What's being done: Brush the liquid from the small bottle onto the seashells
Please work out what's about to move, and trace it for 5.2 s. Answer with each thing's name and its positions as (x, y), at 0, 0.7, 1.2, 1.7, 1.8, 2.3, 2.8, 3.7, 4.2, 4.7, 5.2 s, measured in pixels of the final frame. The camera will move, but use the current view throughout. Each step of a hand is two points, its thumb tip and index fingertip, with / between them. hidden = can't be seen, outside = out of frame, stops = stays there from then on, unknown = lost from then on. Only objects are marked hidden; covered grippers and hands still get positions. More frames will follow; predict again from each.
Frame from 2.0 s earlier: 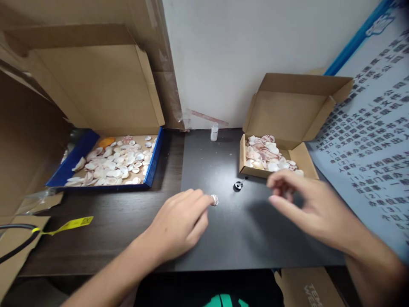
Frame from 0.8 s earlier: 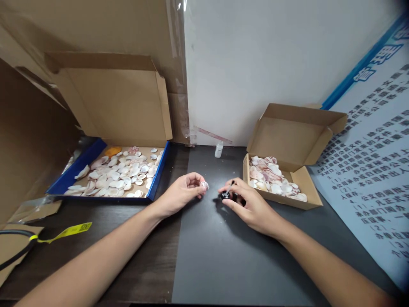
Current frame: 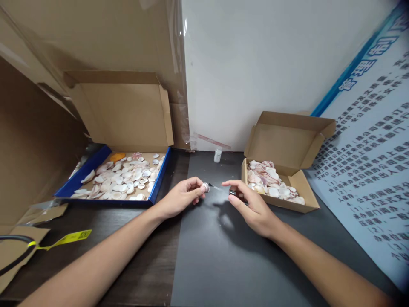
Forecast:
black bottle cap with brush: (231, 193) (222, 197) (221, 199) (223, 197) (227, 194) (224, 193) (227, 194) (225, 195) (226, 198) (225, 194) (224, 194)
left hand: (209, 188)/(205, 193) (210, 192)/(205, 195) (210, 194)/(204, 198) (208, 191)/(203, 196) (208, 190)/(203, 194) (211, 193)/(204, 196) (212, 194)/(206, 196) (210, 197)/(204, 199) (210, 193)/(203, 199) (210, 189)/(204, 193) (207, 189)/(204, 195)
right hand: (229, 196)/(222, 188) (225, 202)/(223, 198) (226, 198)/(223, 195) (225, 201)/(228, 196) (226, 199)/(230, 195) (227, 198)/(227, 191) (226, 200)/(227, 194) (226, 202)/(224, 196) stops

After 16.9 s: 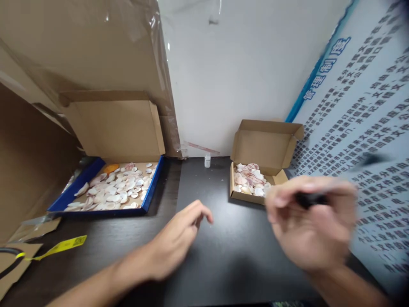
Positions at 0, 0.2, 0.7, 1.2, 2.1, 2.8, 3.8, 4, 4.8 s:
small pink and white seashell: hidden (191, 192) (195, 197) (194, 197) (194, 200) (194, 198) (194, 201) (193, 201) (191, 197)
black bottle cap with brush: (314, 196) (218, 193) (215, 200) stops
left hand: (195, 225)/(207, 228) (198, 196)/(201, 186) (198, 200)/(198, 197) (198, 200)/(199, 198) (196, 205)/(200, 202) (197, 203)/(198, 199) (198, 204)/(198, 203) (198, 204)/(197, 202) (195, 197)/(193, 203)
right hand: (308, 200)/(296, 194) (215, 199)/(210, 196) (211, 207)/(210, 203) (211, 209)/(209, 204) (209, 211)/(207, 206) (210, 207)/(209, 203) (210, 211)/(209, 208) (210, 211)/(209, 207) (212, 206)/(208, 203)

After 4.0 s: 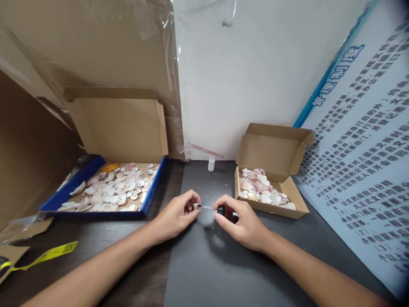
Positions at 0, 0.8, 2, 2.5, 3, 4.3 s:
left hand: (202, 210)/(200, 208) (199, 202)/(197, 208) (201, 204)/(198, 207) (201, 205)/(197, 208) (199, 207)/(196, 208) (201, 201)/(198, 209)
right hand: (216, 218)/(214, 214) (217, 212)/(213, 209) (217, 212)/(213, 204) (217, 211)/(215, 204) (215, 217)/(211, 209) (217, 210)/(216, 204)

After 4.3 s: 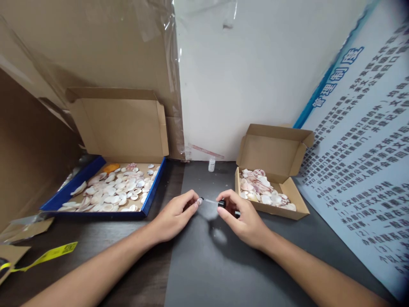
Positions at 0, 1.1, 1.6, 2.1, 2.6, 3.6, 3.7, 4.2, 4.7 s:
left hand: (201, 202)/(198, 210) (201, 204)/(198, 208) (199, 202)/(199, 207) (198, 200)/(198, 206) (199, 200)/(199, 206) (199, 201)/(194, 208) (200, 201)/(195, 209) (201, 194)/(196, 200) (199, 194)/(197, 200)

